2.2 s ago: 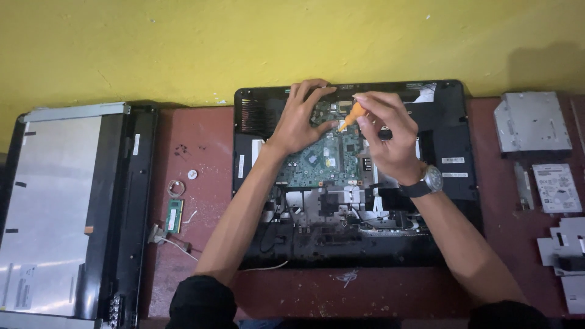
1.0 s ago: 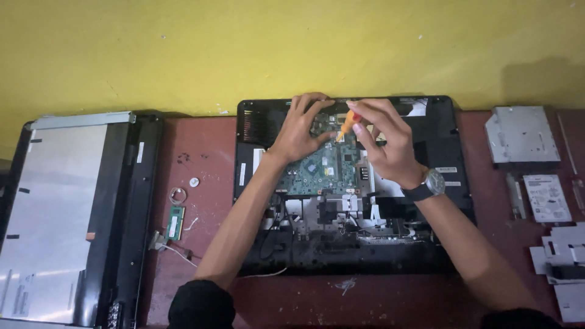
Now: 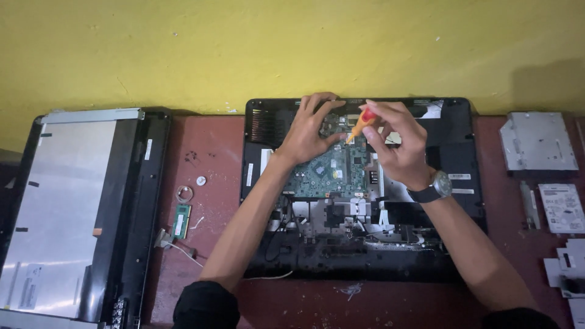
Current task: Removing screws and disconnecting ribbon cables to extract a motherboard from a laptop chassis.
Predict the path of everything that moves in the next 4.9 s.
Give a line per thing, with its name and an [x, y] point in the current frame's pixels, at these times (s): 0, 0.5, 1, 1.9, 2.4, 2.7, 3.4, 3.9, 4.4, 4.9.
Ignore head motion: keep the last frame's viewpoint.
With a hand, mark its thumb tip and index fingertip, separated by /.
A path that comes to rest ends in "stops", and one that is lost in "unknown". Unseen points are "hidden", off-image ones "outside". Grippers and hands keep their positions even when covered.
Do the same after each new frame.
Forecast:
right hand: [366, 125]/[367, 104] [365, 127]/[365, 107] [365, 128]/[367, 109] [361, 130]/[363, 112] [363, 130]/[364, 110] [364, 132]/[367, 112] [365, 131]/[366, 112] [362, 131]/[363, 114] [361, 131]/[363, 116] [368, 131]/[370, 113]

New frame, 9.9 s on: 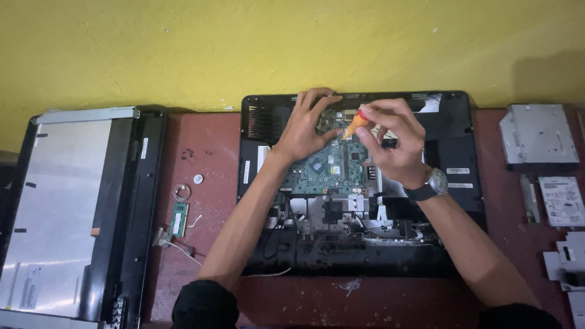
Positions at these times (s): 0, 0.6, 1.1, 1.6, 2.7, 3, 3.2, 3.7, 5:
orange screwdriver with red cap: [356, 122] [355, 124] [400, 110] [545, 185] [501, 182] stops
small black screwdriver: hidden hidden hidden hidden [397, 144] [367, 125] [368, 141] stops
left hand: [344, 133]/[342, 98] [343, 135]/[342, 100] [343, 136]/[343, 101] [359, 135]/[358, 102] [340, 138]/[341, 103] [334, 133]/[345, 104] [334, 129]/[342, 101] [344, 133]/[347, 101] [347, 138]/[345, 103]
right hand: [359, 128]/[362, 110] [357, 125]/[360, 110] [410, 113]/[425, 92] [540, 193]/[546, 209] [398, 147]/[394, 149] [368, 139]/[373, 145] [376, 142]/[372, 144] [379, 147]/[374, 150] [377, 147]/[370, 148]

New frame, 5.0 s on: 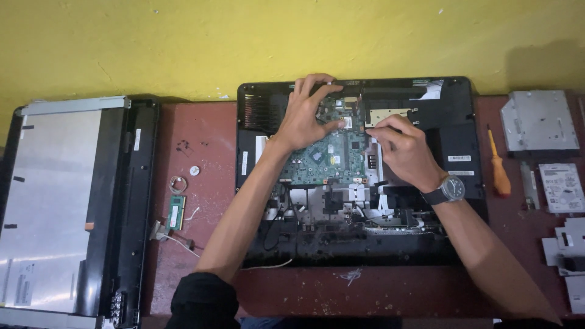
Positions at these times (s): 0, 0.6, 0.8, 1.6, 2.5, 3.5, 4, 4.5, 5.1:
left hand: [345, 125]/[343, 89] [344, 124]/[343, 90] [344, 123]/[343, 89] [344, 121]/[343, 89] [344, 123]/[343, 90] [343, 123]/[343, 90] [299, 99]/[309, 90] [305, 106]/[308, 98] [296, 88]/[305, 74]

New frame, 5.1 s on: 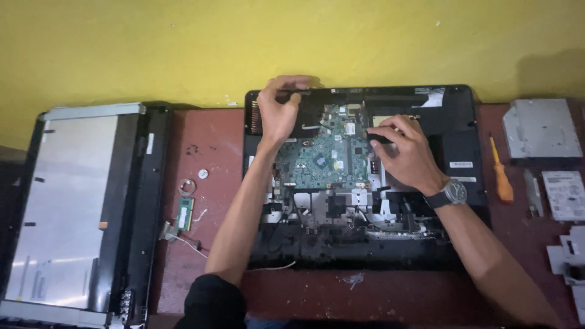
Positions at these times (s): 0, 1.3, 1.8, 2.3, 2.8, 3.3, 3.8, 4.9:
left hand: [301, 96]/[309, 82] [296, 114]/[290, 100] [305, 115]/[302, 96] [310, 97]/[307, 98] [309, 107]/[311, 103] [310, 113]/[312, 111] stops
right hand: [374, 139]/[368, 132] [372, 142]/[367, 135] [371, 143]/[370, 136] [371, 144]/[369, 137] [368, 134]/[364, 129] [349, 125]/[345, 118] stops

